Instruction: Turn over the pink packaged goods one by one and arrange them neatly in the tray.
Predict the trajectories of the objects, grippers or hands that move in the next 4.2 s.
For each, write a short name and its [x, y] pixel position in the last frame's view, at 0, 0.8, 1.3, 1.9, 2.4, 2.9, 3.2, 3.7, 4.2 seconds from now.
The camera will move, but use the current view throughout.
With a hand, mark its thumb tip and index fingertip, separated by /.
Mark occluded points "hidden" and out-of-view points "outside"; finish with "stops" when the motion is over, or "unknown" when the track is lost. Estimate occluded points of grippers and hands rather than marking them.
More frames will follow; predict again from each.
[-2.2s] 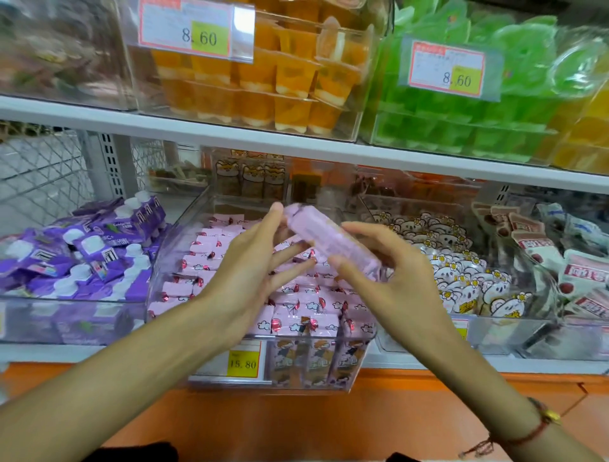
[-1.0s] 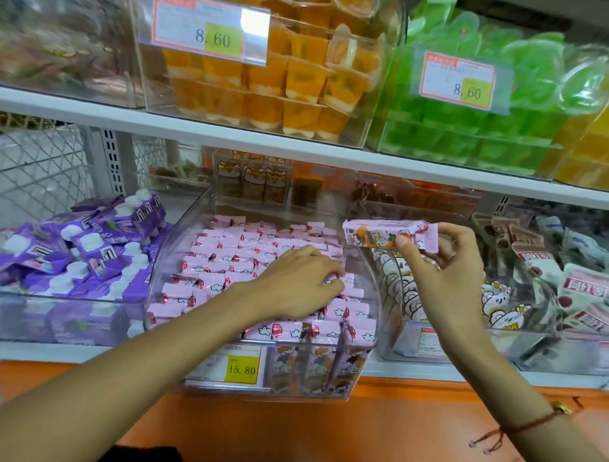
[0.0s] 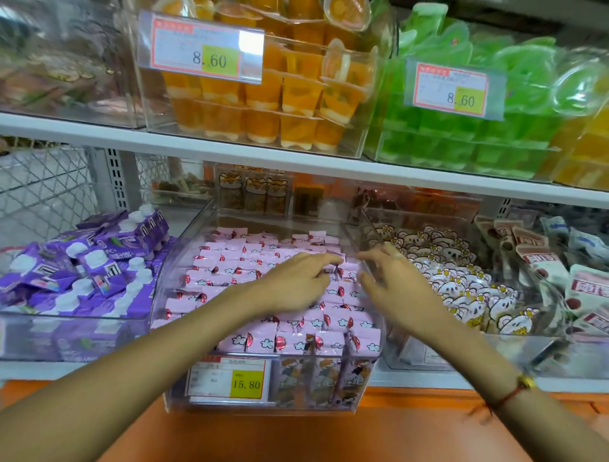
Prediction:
pink snack packet: hidden [341, 259] [345, 258] [308, 245] [349, 251] [348, 236] [372, 228] [338, 250] [341, 264]
left hand: [326, 272]/[345, 257] [337, 258]/[341, 255] [343, 242]/[341, 244] [273, 222]/[279, 222] [321, 234]/[337, 249] [351, 250]/[343, 224] [330, 279]/[325, 235] [317, 292]/[313, 266] [321, 274]/[322, 253]
right hand: [357, 268]/[353, 254] [374, 275]/[362, 266] [376, 275]/[364, 266] [353, 261]/[353, 242] [362, 248]/[337, 255] [371, 243]/[367, 212] [370, 237]/[389, 215] [338, 254]/[345, 243] [363, 257]/[355, 240]

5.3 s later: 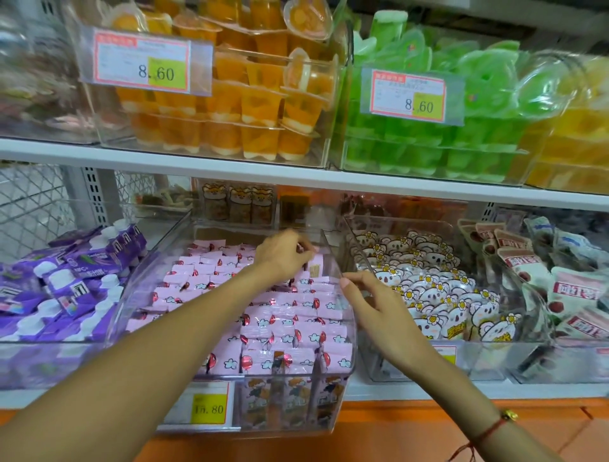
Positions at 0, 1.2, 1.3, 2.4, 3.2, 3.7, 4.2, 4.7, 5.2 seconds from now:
pink snack packet: [312, 266] [311, 262] [308, 257] [340, 232] [318, 266] hidden hidden hidden hidden
pink snack packet: hidden hidden hidden hidden hidden hidden [312, 241] [272, 256] [308, 254]
left hand: [314, 250]/[314, 250] [290, 246]/[301, 240] [288, 239]/[294, 234] [298, 262]/[303, 257] [310, 262]/[323, 257] [307, 243]/[313, 239] [308, 220]/[309, 222] [241, 233]/[250, 232] [272, 233]/[279, 230]
right hand: [342, 278]/[334, 276] [323, 249]/[300, 263] [327, 246]/[299, 263] [349, 226]/[359, 217] [338, 277]/[326, 262] [339, 277]/[328, 264] [337, 277]/[327, 264] [304, 273]/[316, 236] [317, 253]/[307, 246]

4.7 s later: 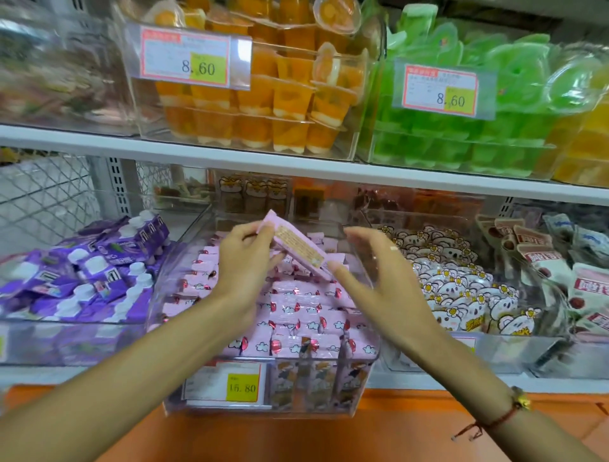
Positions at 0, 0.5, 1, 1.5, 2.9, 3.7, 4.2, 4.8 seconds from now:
pink snack packet: [299, 246] [335, 245] [332, 232] [314, 210] hidden hidden hidden hidden
pink snack packet: hidden hidden hidden hidden hidden hidden [318, 212] [330, 247]
left hand: [268, 224]/[276, 223] [300, 224]/[306, 221] [307, 227]/[307, 221] [301, 210]/[291, 198] [318, 243]/[327, 240] [332, 236]/[331, 236] [302, 189]/[303, 190] [288, 219]/[298, 226]
right hand: [330, 262]/[342, 228] [344, 244]/[333, 236] [358, 244]/[347, 230] [358, 272]/[360, 254] [362, 275]/[357, 263] [363, 277]/[355, 264] [361, 276]/[356, 262] [345, 259]/[339, 245]

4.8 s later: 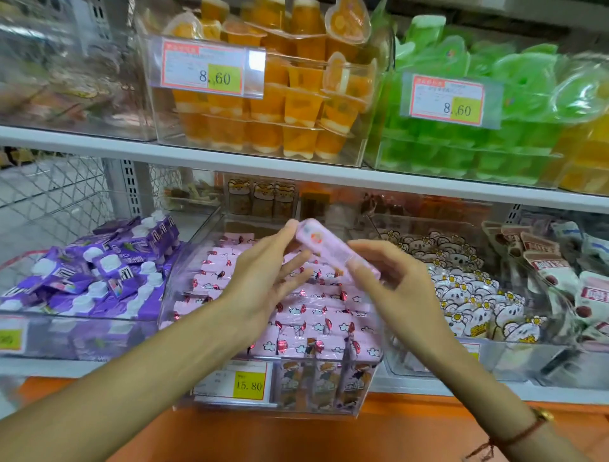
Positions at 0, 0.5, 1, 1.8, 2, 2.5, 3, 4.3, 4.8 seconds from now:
pink snack packet: [337, 251] [340, 235] [392, 224] [352, 223] [338, 237] [339, 246] hidden hidden hidden
clear plastic tray of pink packets: [274, 318] [274, 318] [274, 318] [274, 318] [274, 318] [274, 318] [274, 318] [281, 313] [293, 282]
left hand: [296, 222]/[306, 229] [339, 234]/[340, 221] [326, 233]/[331, 210] [316, 227]/[318, 230] [320, 233]/[322, 235] [339, 242]/[341, 236] [333, 242]/[343, 242] [188, 271]/[187, 276] [201, 239]/[206, 250]
right hand: [351, 262]/[345, 249] [378, 237]/[355, 237] [396, 226]/[414, 216] [347, 227]/[350, 209] [333, 239]/[333, 224] [365, 282]/[352, 269] [361, 281]/[355, 256] [371, 295]/[365, 287] [382, 257]/[371, 256]

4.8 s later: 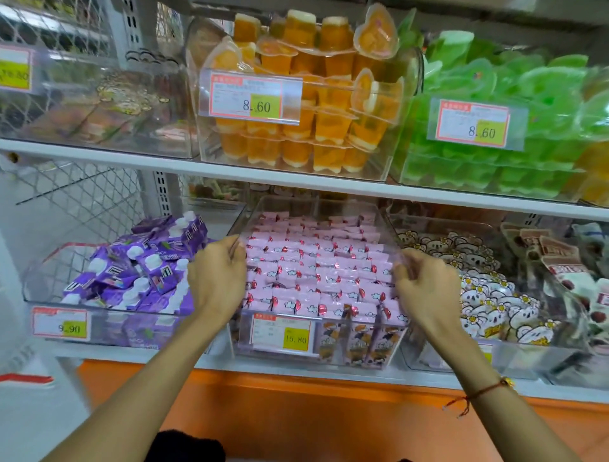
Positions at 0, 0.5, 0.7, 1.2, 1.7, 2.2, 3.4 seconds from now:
left hand: [235, 243]/[238, 253] [243, 266]/[246, 251] [244, 259]/[248, 263] [238, 276]/[237, 262] [307, 301]/[307, 282] [306, 284]/[309, 276] [361, 238]/[351, 253]
right hand: [402, 263]/[391, 260] [332, 330]/[340, 278] [348, 341]/[333, 298] [343, 348]/[329, 313] [323, 304]/[326, 300] [337, 300]/[338, 300] [388, 280]/[382, 268]

